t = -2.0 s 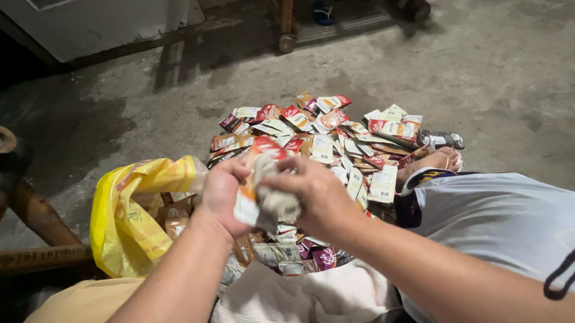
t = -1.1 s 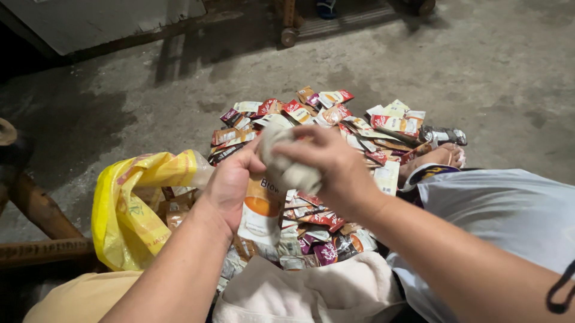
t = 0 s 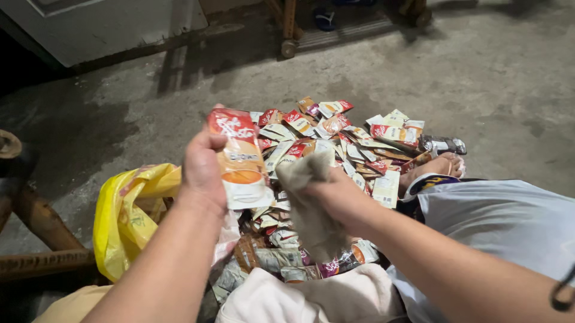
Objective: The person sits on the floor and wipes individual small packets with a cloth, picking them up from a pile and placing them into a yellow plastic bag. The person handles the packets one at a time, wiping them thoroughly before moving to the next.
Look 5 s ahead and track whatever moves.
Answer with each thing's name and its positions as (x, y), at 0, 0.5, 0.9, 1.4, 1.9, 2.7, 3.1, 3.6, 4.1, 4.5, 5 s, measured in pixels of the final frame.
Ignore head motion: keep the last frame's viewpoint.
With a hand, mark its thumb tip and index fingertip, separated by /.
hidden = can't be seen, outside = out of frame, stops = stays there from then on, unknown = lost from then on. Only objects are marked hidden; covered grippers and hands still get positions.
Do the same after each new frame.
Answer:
grey wiping cloth: (310, 197) (284, 190) (291, 170) (284, 183) (281, 195) (316, 180) (274, 195) (299, 170) (300, 162) (291, 164) (260, 218)
brown and red coffee packet: (239, 158) (264, 203) (258, 189) (276, 207) (272, 167) (251, 155) (257, 164) (249, 183) (258, 189) (265, 194) (254, 159)
left hand: (225, 137)/(244, 119) (253, 151)/(275, 165) (235, 147)/(285, 164) (256, 157)/(302, 176) (247, 140)/(295, 155) (221, 133)/(256, 129) (244, 143)/(275, 153) (230, 147)/(265, 147) (245, 151)/(278, 153) (260, 151)/(290, 152) (234, 130)/(269, 134)
right hand: (295, 187)/(286, 175) (284, 207)/(272, 179) (300, 190)/(283, 165) (296, 193)/(277, 165) (290, 209)/(273, 189) (309, 170)/(300, 156) (274, 218)/(257, 176) (300, 184)/(279, 158) (295, 176)/(281, 150) (296, 173)/(278, 150) (274, 228)/(238, 197)

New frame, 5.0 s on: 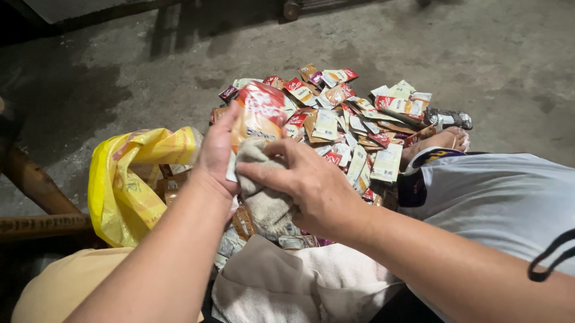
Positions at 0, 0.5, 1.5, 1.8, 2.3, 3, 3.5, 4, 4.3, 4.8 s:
grey wiping cloth: (265, 190) (326, 157) (320, 167) (319, 170) (321, 170) (336, 153) (344, 118) (310, 132) (310, 135) (282, 180)
brown and red coffee packet: (257, 130) (225, 183) (207, 186) (207, 186) (207, 186) hidden hidden hidden hidden hidden
white and red coffee packet: hidden hidden (291, 170) (294, 170) (279, 163) (266, 126) (262, 153) (285, 164) (282, 175) (246, 134)
left hand: (237, 98)/(274, 103) (209, 168)/(228, 165) (280, 186)/(286, 173) (278, 185)/(284, 178) (277, 151)/(283, 156) (191, 95)/(237, 89) (223, 101)/(283, 107) (270, 112)/(317, 128) (270, 122)/(312, 141) (218, 91)/(273, 109)
right hand: (279, 202)/(243, 168) (335, 161)/(314, 141) (324, 176)/(311, 157) (327, 181)/(309, 159) (333, 178)/(316, 165) (315, 135)/(302, 137) (325, 125)/(315, 104) (309, 146)/(298, 114) (316, 142)/(301, 114) (291, 191)/(273, 161)

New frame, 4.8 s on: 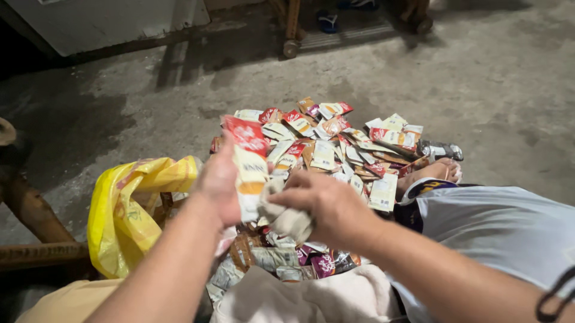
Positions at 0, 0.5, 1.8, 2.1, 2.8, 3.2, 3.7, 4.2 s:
grey wiping cloth: (284, 214) (290, 205) (310, 163) (282, 196) (295, 172) (293, 203) (303, 174) (314, 201)
white and red coffee packet: (249, 168) (241, 158) (280, 193) (267, 172) (253, 158) (241, 147) (241, 153) (240, 156)
left hand: (225, 128)/(276, 145) (206, 126)/(253, 126) (267, 144)/(310, 160) (249, 136)/(297, 153) (232, 122)/(281, 136) (210, 109)/(259, 120) (213, 115)/(263, 123) (211, 130)/(249, 136)
right hand: (292, 224)/(276, 195) (288, 216)/(275, 193) (310, 175)/(301, 143) (288, 209)/(272, 176) (301, 192)/(285, 155) (297, 214)/(276, 188) (309, 186)/(290, 160) (295, 201)/(281, 187)

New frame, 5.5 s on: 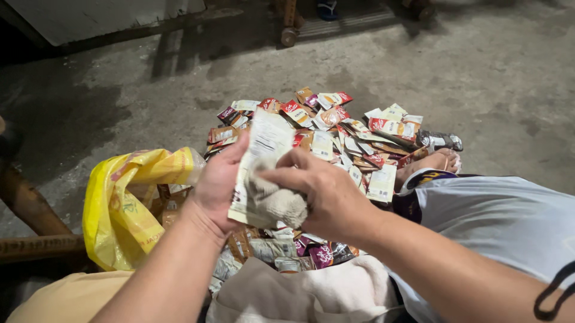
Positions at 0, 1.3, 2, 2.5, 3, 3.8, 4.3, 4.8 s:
grey wiping cloth: (279, 197) (293, 166) (296, 178) (307, 190) (328, 166) (315, 180) (326, 184) (327, 203)
white and red coffee packet: (261, 167) (267, 164) (274, 193) (239, 198) (225, 200) (202, 204) hidden hidden
black and purple coffee packet: hidden hidden hidden (278, 179) (278, 179) (282, 167) (264, 162) (246, 155)
left hand: (244, 132)/(284, 138) (247, 136)/(278, 135) (267, 144)/(297, 154) (215, 178)/(239, 177) (182, 175)/(187, 174) (276, 186)/(276, 179) (240, 157)/(235, 140) (198, 113)/(254, 117)
right hand: (283, 211)/(262, 176) (301, 180)/(288, 152) (301, 184)/(281, 157) (323, 199)/(297, 180) (331, 172)/(321, 152) (325, 188)/(315, 173) (318, 170)/(313, 170) (301, 200)/(290, 189)

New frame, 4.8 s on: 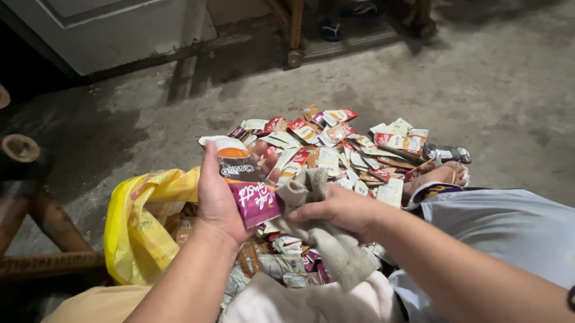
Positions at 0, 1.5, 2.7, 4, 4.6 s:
grey wiping cloth: (322, 220) (300, 178) (289, 190) (275, 210) (271, 219)
black and purple coffee packet: (243, 179) (244, 174) (259, 203) (249, 173) (242, 175)
left hand: (206, 142)/(254, 144) (223, 137)/(259, 145) (248, 163)/(284, 170) (239, 140)/(268, 148) (227, 141)/(263, 150)
right hand: (297, 217)/(288, 207) (297, 193)/(285, 158) (289, 203)/(273, 174) (279, 226)/(266, 194) (286, 238)/(264, 207)

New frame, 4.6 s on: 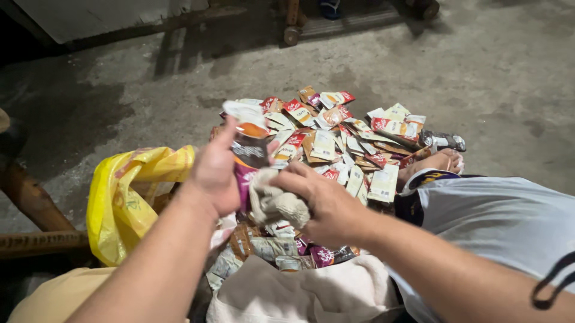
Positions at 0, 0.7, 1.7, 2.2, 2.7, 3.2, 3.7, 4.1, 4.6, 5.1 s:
grey wiping cloth: (277, 201) (293, 198) (323, 186) (344, 170) (277, 203) (275, 206) (271, 222) (291, 178) (303, 157) (292, 168)
black and purple coffee packet: (250, 153) (231, 164) (234, 154) (267, 166) (252, 189) (248, 197) (265, 165) (262, 176) (268, 177) (265, 181)
left hand: (230, 116)/(269, 128) (191, 121)/(223, 131) (228, 148)/(229, 142) (198, 132)/(269, 139) (247, 180)/(282, 151) (246, 190)/(284, 158) (231, 183)/(273, 143) (229, 183)/(270, 142) (233, 187)/(275, 144) (237, 184)/(276, 139)
right hand: (293, 221)/(270, 188) (298, 212)/(280, 197) (303, 164)/(298, 163) (314, 152)/(312, 144) (288, 207)/(271, 189) (286, 213)/(267, 185) (278, 223)/(258, 203) (292, 194)/(278, 158) (299, 173)/(294, 139) (294, 178)/(281, 146)

